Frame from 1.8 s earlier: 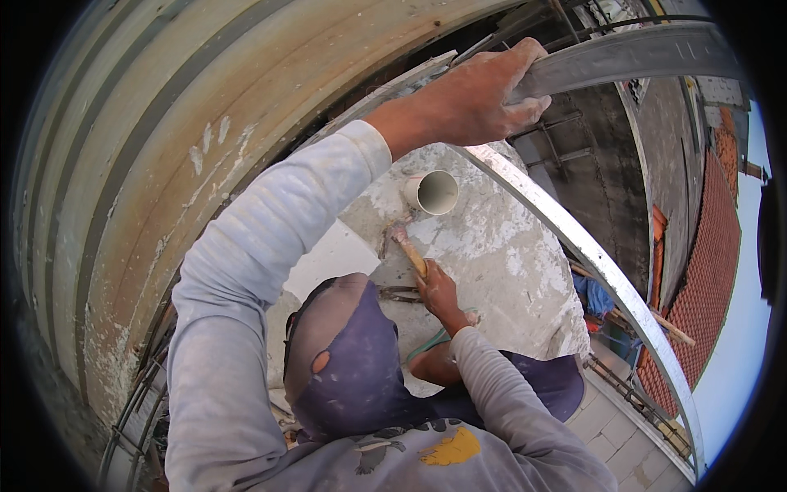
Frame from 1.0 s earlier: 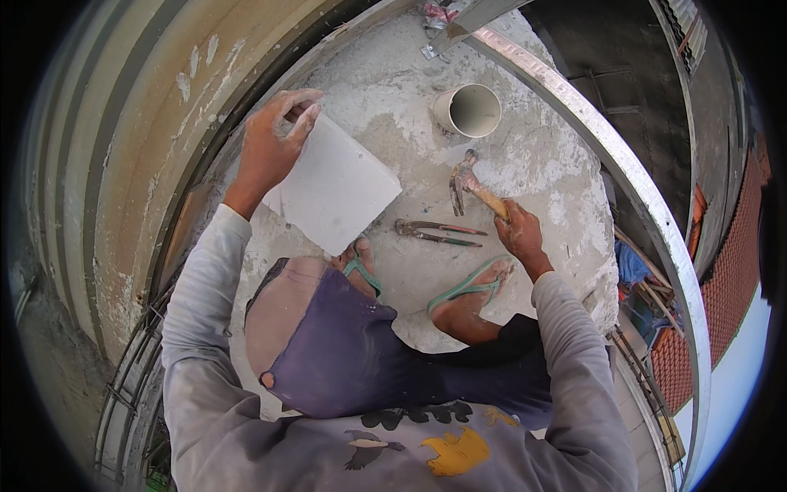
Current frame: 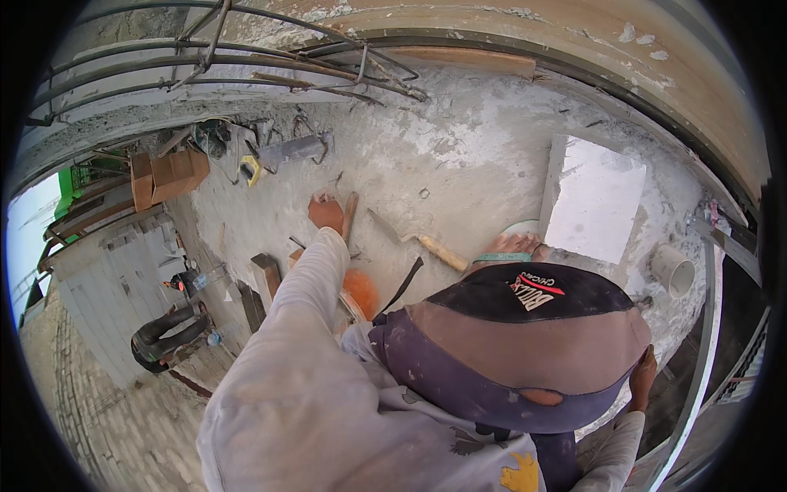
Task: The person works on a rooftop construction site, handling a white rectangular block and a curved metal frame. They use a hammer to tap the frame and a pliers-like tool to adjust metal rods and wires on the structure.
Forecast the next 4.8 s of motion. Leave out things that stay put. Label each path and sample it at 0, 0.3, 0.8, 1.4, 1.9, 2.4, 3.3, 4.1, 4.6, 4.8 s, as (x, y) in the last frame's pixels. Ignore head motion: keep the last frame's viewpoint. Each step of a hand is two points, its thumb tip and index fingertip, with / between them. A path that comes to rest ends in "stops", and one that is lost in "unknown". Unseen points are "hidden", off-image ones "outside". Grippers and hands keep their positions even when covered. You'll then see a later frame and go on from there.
wooden-handled claw hammer: (644, 307) (643, 314) (640, 326) (635, 342) (635, 342) (635, 342) (636, 341) (650, 324) (687, 273) (686, 269)
white rectangular block: (593, 198) (593, 198) (593, 198) (593, 197) (540, 140) (455, 139) (536, 169) stops
small steel nail: hidden hidden hidden hidden (598, 223) (605, 213) (697, 235) stops
left hand: (329, 196)/(326, 192) (325, 218)/(322, 214) (542, 255)/(528, 203) (558, 234)/(537, 183) (489, 125)/(480, 127) (399, 155)/(388, 144) (685, 225)/(682, 215) (679, 224)/(681, 219) stops
right hand: (637, 353)/(643, 352) (638, 355)/(647, 350) (641, 360)/(646, 357) (611, 248)/(620, 241) (662, 240)/(661, 233) (593, 217)/(598, 214) (625, 329)/(640, 324) (634, 349)/(646, 343) (669, 302)/(682, 297) (668, 296)/(680, 291)

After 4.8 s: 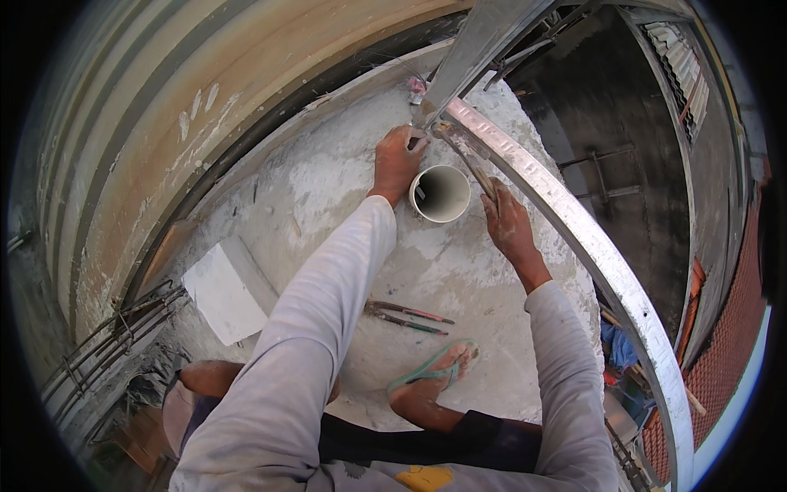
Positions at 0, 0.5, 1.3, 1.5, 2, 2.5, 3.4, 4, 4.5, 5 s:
wooden-handled claw hammer: (469, 160) (473, 163) (473, 161) (468, 162) (476, 162) (469, 163) (467, 162) (504, 195) (489, 237) (470, 282)
left hand: (427, 141)/(420, 138) (426, 142)/(420, 137) (425, 143)/(421, 140) (427, 142)/(421, 139) (425, 141)/(421, 136) (420, 143)/(418, 136) (410, 141)/(404, 132) (408, 133)/(405, 126) (349, 117)/(347, 104) (170, 470)/(150, 417)
right hand: (483, 200)/(491, 179) (483, 202)/(491, 183) (486, 199)/(493, 180) (486, 198)/(493, 180) (487, 199)/(494, 180) (486, 196)/(493, 177) (487, 196)/(492, 177) (510, 233)/(518, 217) (453, 253)/(460, 245) (497, 296)/(503, 279)

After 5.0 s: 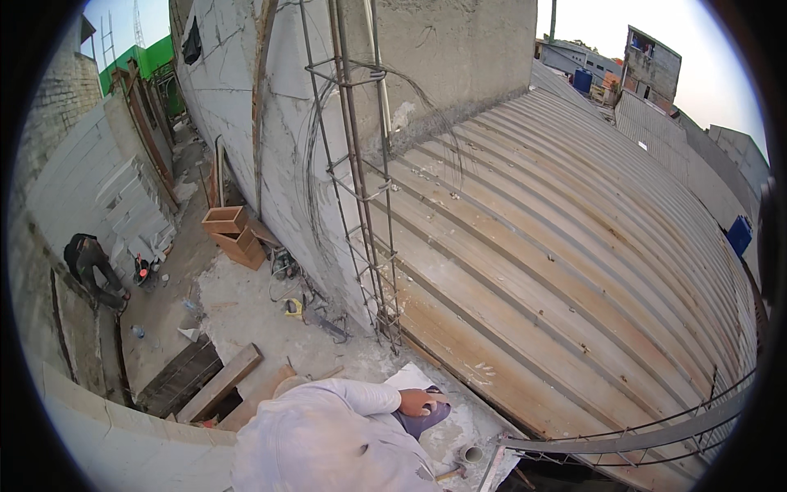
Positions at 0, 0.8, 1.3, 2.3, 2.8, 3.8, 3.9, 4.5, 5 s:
left hand: (432, 415)/(440, 408) (341, 431)/(342, 425) (515, 403)/(522, 397) (727, 401)/(738, 364) (629, 443)/(642, 408) (289, 406)/(289, 403) (285, 401)/(286, 397) (312, 477)/(306, 466) (296, 466)/(290, 457)
right hand: (439, 487)/(444, 488) outside/(469, 491) outside outside outside (420, 416)/(427, 420) (408, 410)/(417, 414) (390, 453)/(396, 456) (425, 458)/(439, 456)

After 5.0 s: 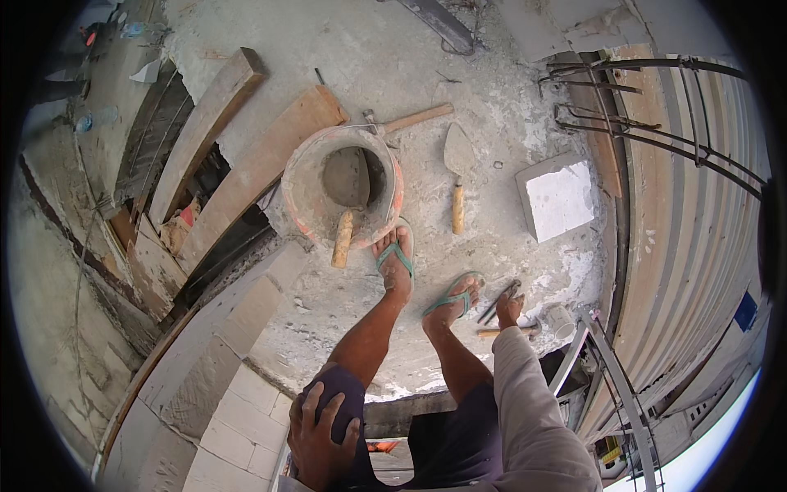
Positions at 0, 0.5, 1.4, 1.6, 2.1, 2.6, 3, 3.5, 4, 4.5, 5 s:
pincers with red and green handles: (499, 303) (514, 290) hidden hidden hidden hidden hidden hidden hidden hidden hidden
left hand: (357, 424)/(341, 399) (375, 407)/(360, 385) unknown
right hand: (503, 293)/(518, 293) (518, 266)/(525, 261) unknown

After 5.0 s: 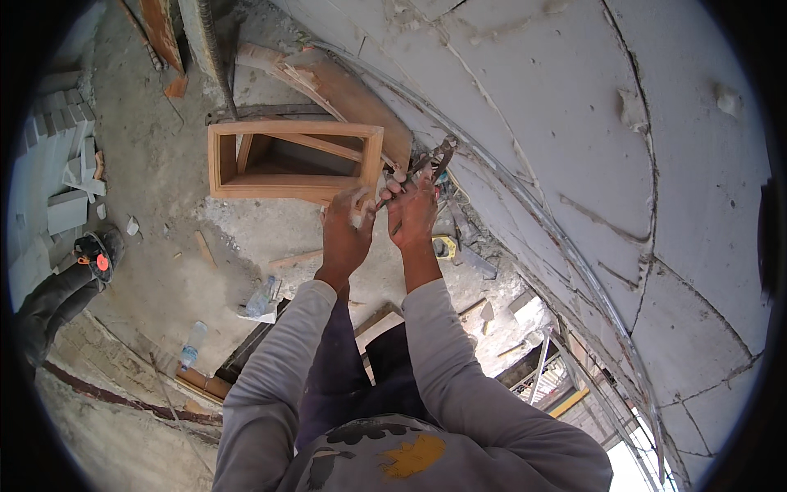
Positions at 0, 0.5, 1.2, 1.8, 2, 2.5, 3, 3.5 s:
pincers with red and green handles: (421, 173) (437, 171) (425, 180) (422, 181) (421, 178) (424, 178) (420, 177) (413, 199)
left hand: (368, 204)/(365, 190) (417, 190)/(410, 177) (546, 227)/(520, 213) (547, 221)/(517, 209) stops
right hand: (427, 174)/(419, 161) (430, 178)/(422, 167) (423, 178)/(416, 172) (417, 179)/(419, 164) (420, 179)/(419, 164) (422, 177)/(408, 168) (422, 181)/(410, 170) (415, 191)/(402, 175)

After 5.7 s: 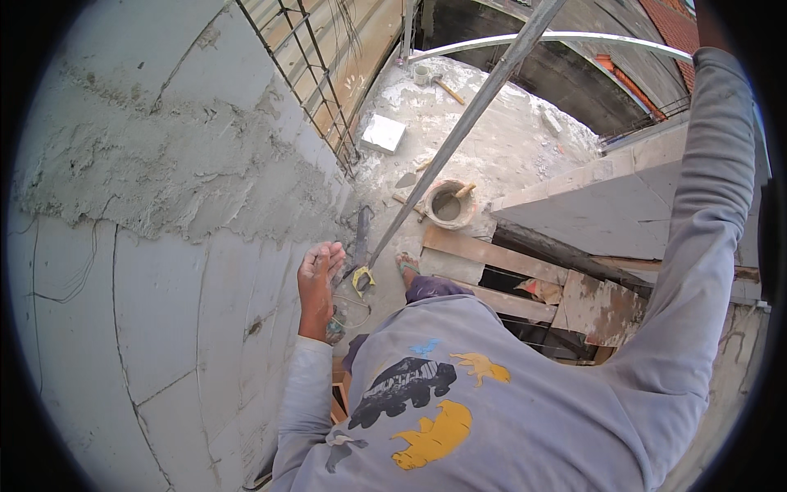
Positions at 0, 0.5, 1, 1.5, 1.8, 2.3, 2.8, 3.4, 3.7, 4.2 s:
pincers with red and green handles: hidden hidden hidden hidden hidden (619, 35) (614, 16) outside outside outside
long rusty weathered strip: (477, 108) (500, 92) (474, 135) (524, 112) (499, 99) (532, 72) (605, 8) outside (583, 3) outside
bent steel rod clamp: hidden (337, 269) (337, 269) (337, 269) (330, 266) (364, 314) (427, 289) (355, 160) (350, 137) (386, 49)
left hand: (324, 250)/(330, 247) (318, 317)/(321, 317) (354, 321)/(353, 322) (352, 281)/(348, 274) (333, 272)/(329, 267) (357, 275)/(366, 272) (431, 294)/(423, 286) (374, 154)/(375, 149) (368, 125)/(369, 121) (402, 34)/(399, 35)

